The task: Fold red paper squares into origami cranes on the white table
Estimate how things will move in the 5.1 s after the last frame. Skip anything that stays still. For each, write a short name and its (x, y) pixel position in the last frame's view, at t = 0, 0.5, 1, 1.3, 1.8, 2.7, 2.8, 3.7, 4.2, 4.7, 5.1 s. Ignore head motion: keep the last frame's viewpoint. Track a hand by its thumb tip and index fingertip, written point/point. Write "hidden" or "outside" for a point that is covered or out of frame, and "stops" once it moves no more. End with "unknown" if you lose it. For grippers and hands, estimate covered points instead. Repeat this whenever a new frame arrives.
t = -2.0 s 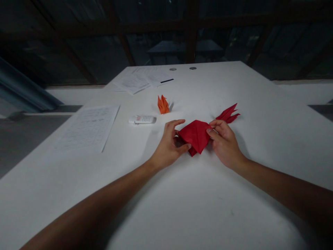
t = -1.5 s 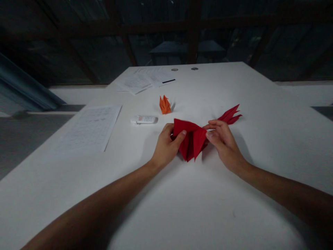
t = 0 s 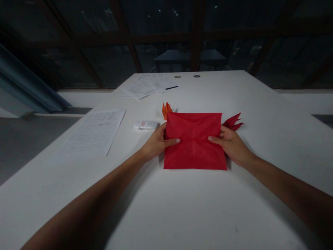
red origami paper sheet: (194, 141) (194, 145) (194, 134) (192, 131) (191, 124) (188, 127) (187, 125) (188, 137) (186, 137) (190, 139) (192, 134)
left hand: (182, 140)/(179, 126) (173, 137)/(175, 133) (169, 133)/(171, 120) (173, 137)/(174, 124) (171, 127)/(168, 128) (177, 133)/(175, 127) (176, 133)/(173, 126) (193, 156)/(193, 147) (189, 152)/(196, 149) (190, 155)/(192, 142) (186, 147)/(183, 151)
right hand: (207, 137)/(207, 129) (212, 137)/(211, 133) (214, 131)/(217, 118) (216, 135)/(213, 129) (209, 138)/(208, 129) (208, 138)/(204, 128) (207, 143)/(202, 128) (206, 147)/(202, 146) (204, 146)/(200, 145) (213, 145)/(206, 147) (212, 136)/(218, 124)

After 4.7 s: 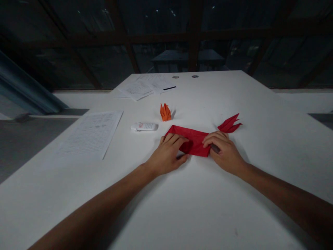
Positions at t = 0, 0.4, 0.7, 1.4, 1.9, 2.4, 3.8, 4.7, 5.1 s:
red origami paper sheet: (189, 140) (191, 135) (187, 132) (193, 144) (193, 142) (194, 142) (189, 145) (185, 141) (185, 140)
left hand: (189, 156)/(190, 144) (184, 149)/(182, 153) (184, 148)/(181, 150) (186, 153)/(190, 144) (187, 154)/(186, 133) (185, 150)/(189, 135) (196, 160)/(191, 153) (192, 156)/(191, 151) (188, 151)/(192, 148)
right hand: (212, 147)/(205, 149) (211, 138)/(217, 125) (203, 150)/(195, 147) (203, 149)/(202, 147) (198, 157)/(198, 150) (200, 154)/(198, 149) (212, 142)/(203, 144) (199, 160)/(191, 151) (204, 146)/(199, 138)

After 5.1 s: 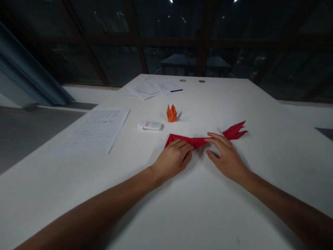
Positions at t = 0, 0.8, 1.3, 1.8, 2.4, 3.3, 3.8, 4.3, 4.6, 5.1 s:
red origami paper sheet: (189, 142) (192, 133) (196, 142) (195, 139) (194, 139) (198, 139) (201, 143) (202, 143) (203, 146) (204, 147)
left hand: (193, 153)/(196, 151) (186, 137)/(179, 139) (183, 143)/(183, 133) (183, 138)/(182, 133) (186, 142)/(186, 138) (198, 156)/(196, 146) (195, 153)/(195, 148) (197, 149)/(193, 134) (196, 150)/(194, 139) (196, 149)/(193, 149)
right hand: (208, 150)/(204, 141) (210, 146)/(207, 138) (218, 141)/(212, 138) (209, 151)/(203, 144) (210, 151)/(204, 150) (210, 151)/(209, 144) (208, 149)/(211, 134) (208, 149)/(208, 135) (207, 148)/(205, 137) (205, 150)/(203, 155)

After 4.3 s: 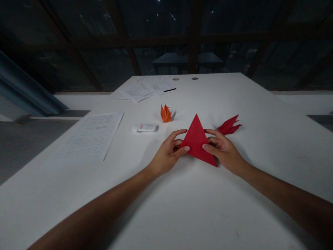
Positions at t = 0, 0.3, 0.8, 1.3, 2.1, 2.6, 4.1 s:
red origami paper sheet: (197, 140) (198, 144) (200, 144) (200, 145) (194, 145) (197, 147) (190, 146)
left hand: (192, 147)/(188, 132) (192, 148)/(189, 137) (191, 147)/(189, 148) (188, 142)/(184, 139) (192, 158)/(194, 149) (190, 158)/(202, 151) (180, 148)/(187, 137)
right hand: (202, 146)/(202, 132) (202, 145)/(200, 134) (201, 147)/(199, 152) (202, 143)/(207, 155) (198, 153)/(190, 154) (198, 153)/(197, 147) (203, 151)/(204, 137)

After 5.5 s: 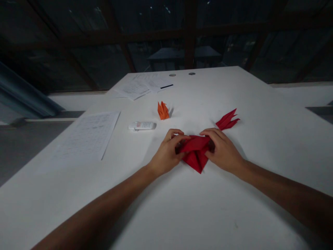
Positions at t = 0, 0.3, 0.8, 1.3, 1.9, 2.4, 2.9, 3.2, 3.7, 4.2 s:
red origami paper sheet: (196, 151) (193, 158) (192, 159) (190, 158) (191, 159) (187, 154) (188, 156) (190, 159) (192, 160) (193, 162)
left hand: (184, 152)/(192, 140) (185, 153)/(192, 141) (184, 157)/(194, 148) (180, 163)/(193, 153) (185, 161)/(195, 147) (176, 157)/(191, 147) (184, 160)/(192, 151) (189, 164)/(194, 151) (192, 163)/(195, 150) (192, 164)/(196, 153)
right hand: (207, 147)/(199, 137) (204, 148)/(198, 144) (205, 154)/(192, 153) (203, 158)/(195, 154) (199, 153)/(193, 148) (208, 152)/(194, 151) (198, 152)/(194, 152) (196, 154)/(192, 146) (196, 157)/(196, 143) (201, 152)/(197, 154)

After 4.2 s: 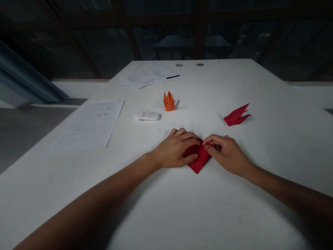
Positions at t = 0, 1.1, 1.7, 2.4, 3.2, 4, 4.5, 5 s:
red origami paper sheet: (198, 156) (197, 155) (197, 153) (198, 152) (195, 151) (194, 149) stops
left hand: (197, 158)/(202, 147) (196, 159)/(202, 140) (183, 152)/(203, 140) (186, 151)/(200, 150) (190, 146)/(198, 136) (191, 145)/(196, 130) (188, 145)/(195, 126) (189, 143)/(194, 129)
right hand: (207, 147)/(203, 148) (202, 153)/(200, 144) (201, 159)/(200, 151) (207, 156)/(200, 148) (199, 159)/(196, 154) (198, 161)/(196, 157) (198, 162)/(194, 157) (198, 162)/(193, 156)

